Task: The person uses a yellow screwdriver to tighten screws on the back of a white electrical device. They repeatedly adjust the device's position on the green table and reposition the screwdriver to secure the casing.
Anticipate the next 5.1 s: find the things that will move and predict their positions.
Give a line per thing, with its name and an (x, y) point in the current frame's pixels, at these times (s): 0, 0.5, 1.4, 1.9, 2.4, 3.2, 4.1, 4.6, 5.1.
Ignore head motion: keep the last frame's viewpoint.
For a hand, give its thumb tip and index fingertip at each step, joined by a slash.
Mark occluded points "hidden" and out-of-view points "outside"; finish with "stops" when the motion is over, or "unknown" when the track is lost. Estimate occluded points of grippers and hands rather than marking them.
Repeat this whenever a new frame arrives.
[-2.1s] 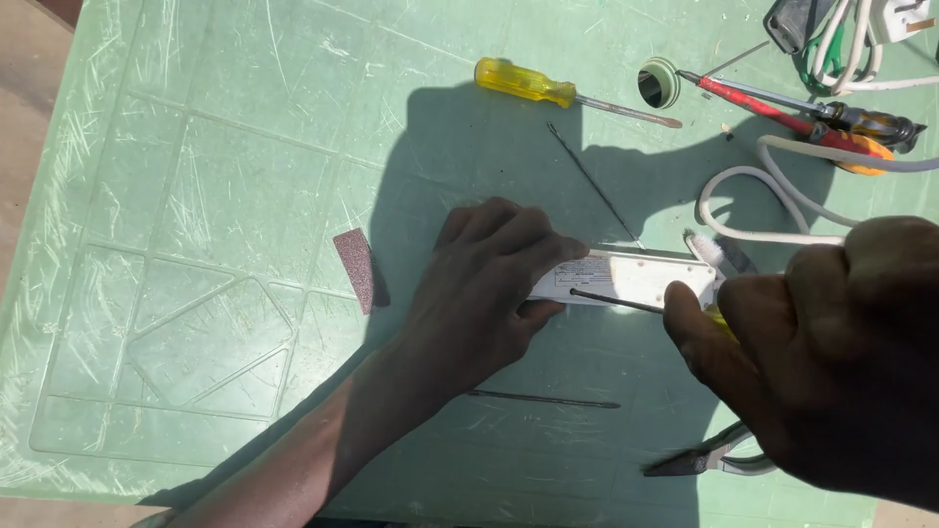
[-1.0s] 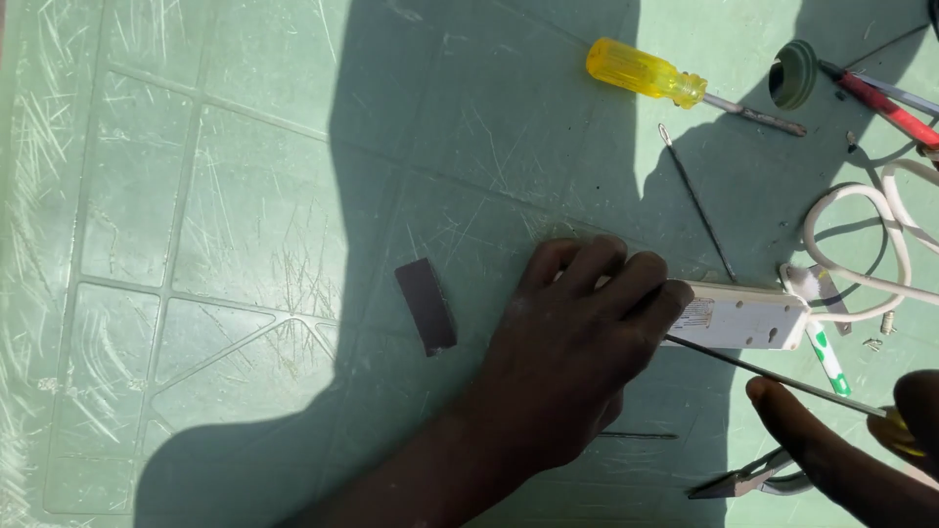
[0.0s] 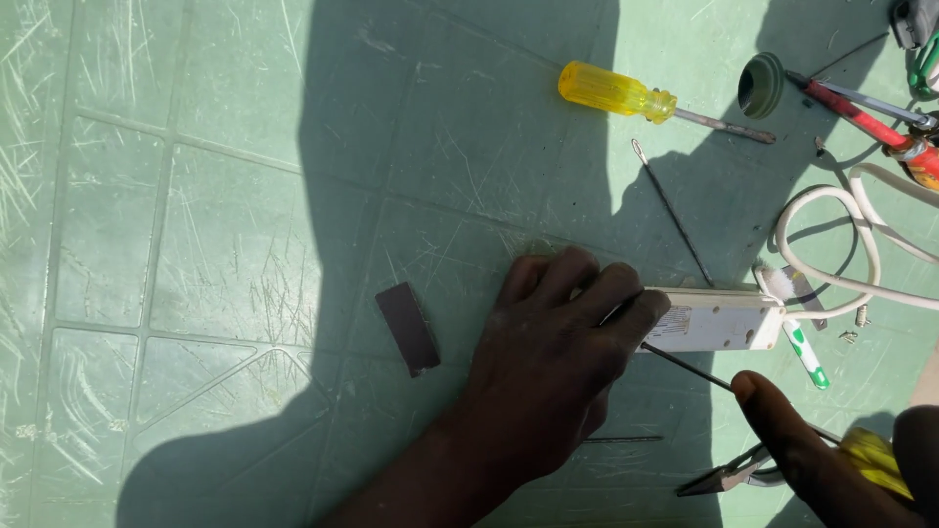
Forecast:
white power strip with cord: (657, 317) (654, 301) (650, 279) (590, 266) (586, 267) (588, 272) (587, 266) stops
yellow-handled screwdriver with thin shaft: (829, 437) (824, 361) (913, 342) (903, 337) (894, 332) (937, 378) outside outside (854, 352)
left hand: (577, 371)/(651, 305) (611, 332)/(651, 273) (613, 315)/(634, 244) (633, 306)/(669, 241) (636, 307)/(668, 245) (638, 310)/(665, 246) (636, 304)/(659, 248) (634, 305)/(660, 242) (635, 296)/(662, 232)
right hand: (760, 444)/(731, 357) (823, 388)/(810, 332) (906, 381)/(907, 272) unknown

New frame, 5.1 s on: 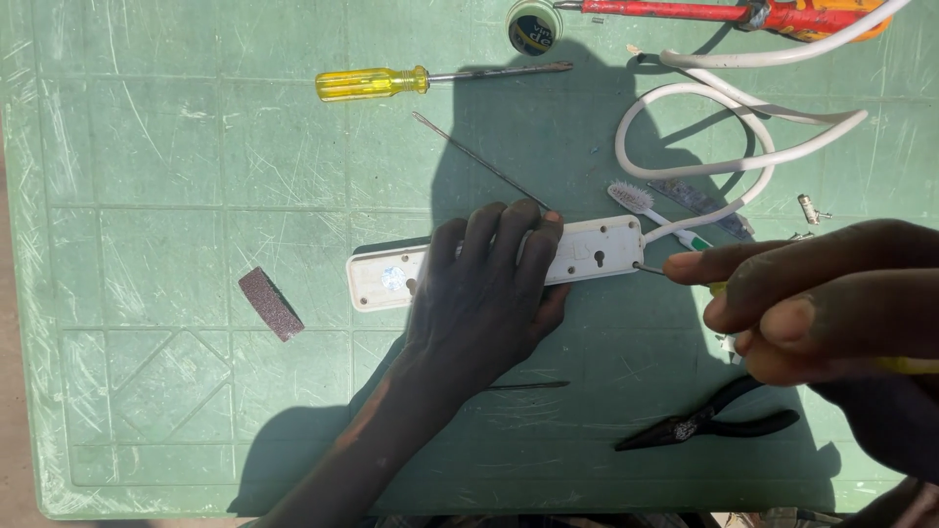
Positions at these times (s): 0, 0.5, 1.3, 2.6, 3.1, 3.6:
white power strip with cord: (496, 263) (500, 273) (501, 292) (502, 269) (499, 281) (494, 308)
yellow-handled screwdriver with thin shaft: (719, 289) (766, 306) (765, 335) hidden hidden (715, 358)
left hand: (562, 281)/(549, 221) (566, 280)/(551, 223) (564, 309)/(554, 255) (570, 287)/(556, 227) (470, 336)/(455, 255) (480, 341)/(465, 278)
right hand: (797, 382)/(782, 322) (745, 299)/(779, 301) (725, 334)/(776, 347) unknown

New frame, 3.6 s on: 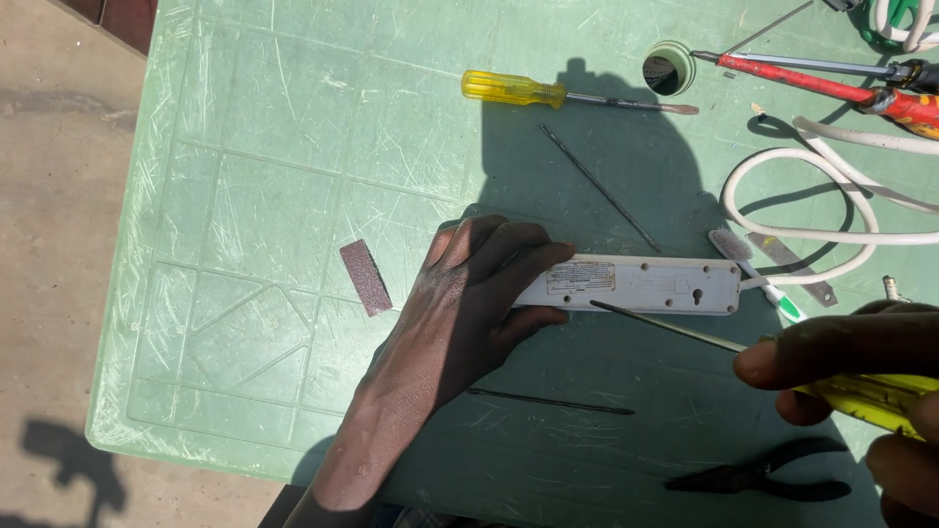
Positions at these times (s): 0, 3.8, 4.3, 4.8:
white power strip with cord: (587, 283) (605, 208) (588, 256) (546, 260)
yellow-handled screwdriver with thin shaft: (785, 367) hidden hidden (670, 380)
left hand: (565, 312)/(566, 250) (626, 268)/(642, 247) (606, 285)/(634, 305) (569, 324)/(625, 271)

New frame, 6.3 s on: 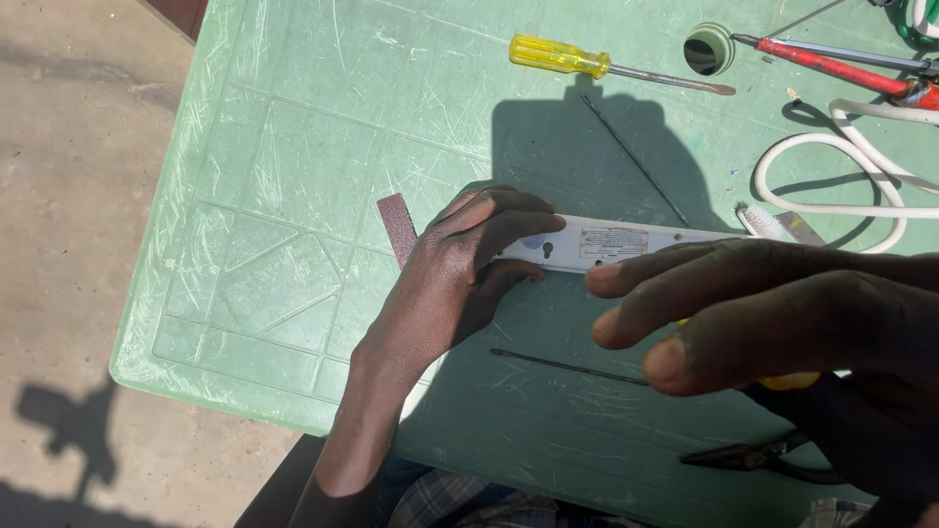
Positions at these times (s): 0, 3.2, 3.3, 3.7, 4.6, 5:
white power strip with cord: (616, 246) (585, 253) (592, 254) (594, 245) (597, 254) (602, 246)
yellow-handled screwdriver with thin shaft: (726, 345) hidden (542, 288) (634, 233) (681, 370) (731, 388)
left hand: (546, 263)/(558, 221) (521, 266)/(514, 210) (524, 272)/(516, 211) (500, 260)/(512, 204) (587, 271)/(603, 227) (601, 277)/(615, 209)

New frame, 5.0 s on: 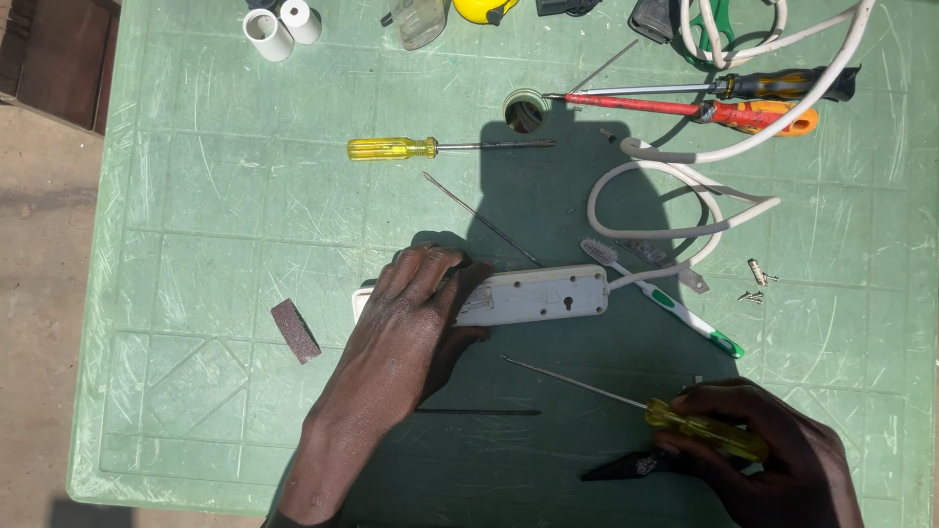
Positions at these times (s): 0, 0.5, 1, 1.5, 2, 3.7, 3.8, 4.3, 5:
white power strip with cord: (484, 301) (465, 298) (462, 291) (460, 291) (456, 288) (459, 300) (469, 314) (486, 308) (538, 341)
yellow-handled screwdriver with thin shaft: (648, 409) (779, 351) (636, 300) (601, 294) (586, 293) hidden (599, 368) (731, 389) (699, 411)
left hand: (490, 330)/(487, 265) (576, 324)/(579, 271) (573, 315)/(578, 266) (584, 331)/(598, 281) (594, 285)/(623, 300) (568, 311)/(610, 343) (586, 320)/(618, 354) (573, 342)/(593, 286) (563, 297)/(564, 278)
right hand: (662, 443)/(677, 400) (874, 356)/(840, 340) (677, 359)/(688, 334) (611, 319)/(644, 301) (675, 322)/(618, 283) unknown

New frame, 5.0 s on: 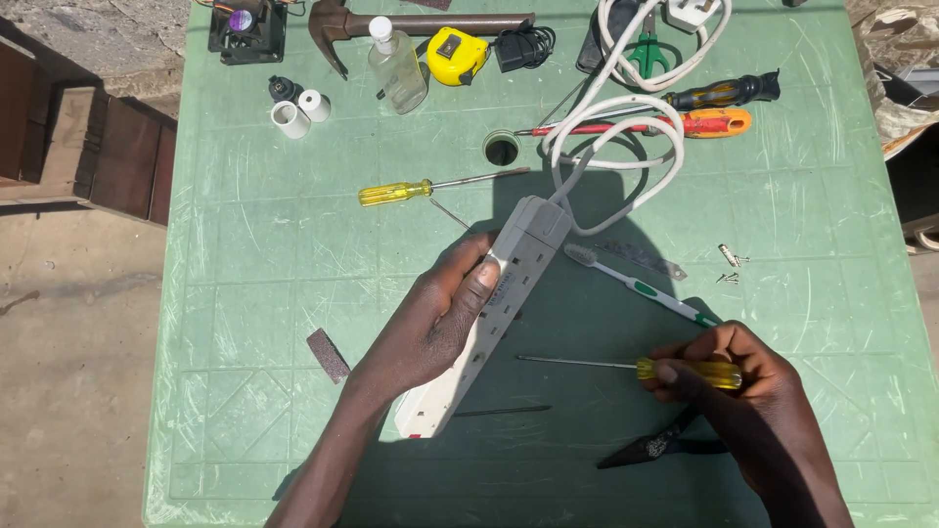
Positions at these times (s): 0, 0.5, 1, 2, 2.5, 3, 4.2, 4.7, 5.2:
white power strip with cord: (481, 317) (471, 330) (478, 341) (479, 324) (401, 333) (438, 352) (428, 352) (452, 352) (447, 358)
yellow-handled screwdriver with thin shaft: (640, 367) (586, 348) (585, 362) stops
small metal screw: hidden hidden hidden hidden hidden hidden hidden (731, 296) (573, 342)
left hand: (490, 271)/(503, 262) (481, 284)/(516, 255) (462, 283)/(517, 270) (472, 327)/(472, 316) (377, 319)/(400, 320) (435, 342)/(440, 328) (468, 359)/(441, 319) (489, 361)/(459, 318) (485, 371)/(454, 329)
right hand: (664, 369)/(690, 364) (597, 377)/(620, 361) (614, 343)/(625, 321) (524, 274)/(533, 263) (523, 327)/(535, 289) (587, 347)/(594, 333) (727, 299)/(725, 290) (741, 309)/(738, 292) (583, 340)/(583, 337)

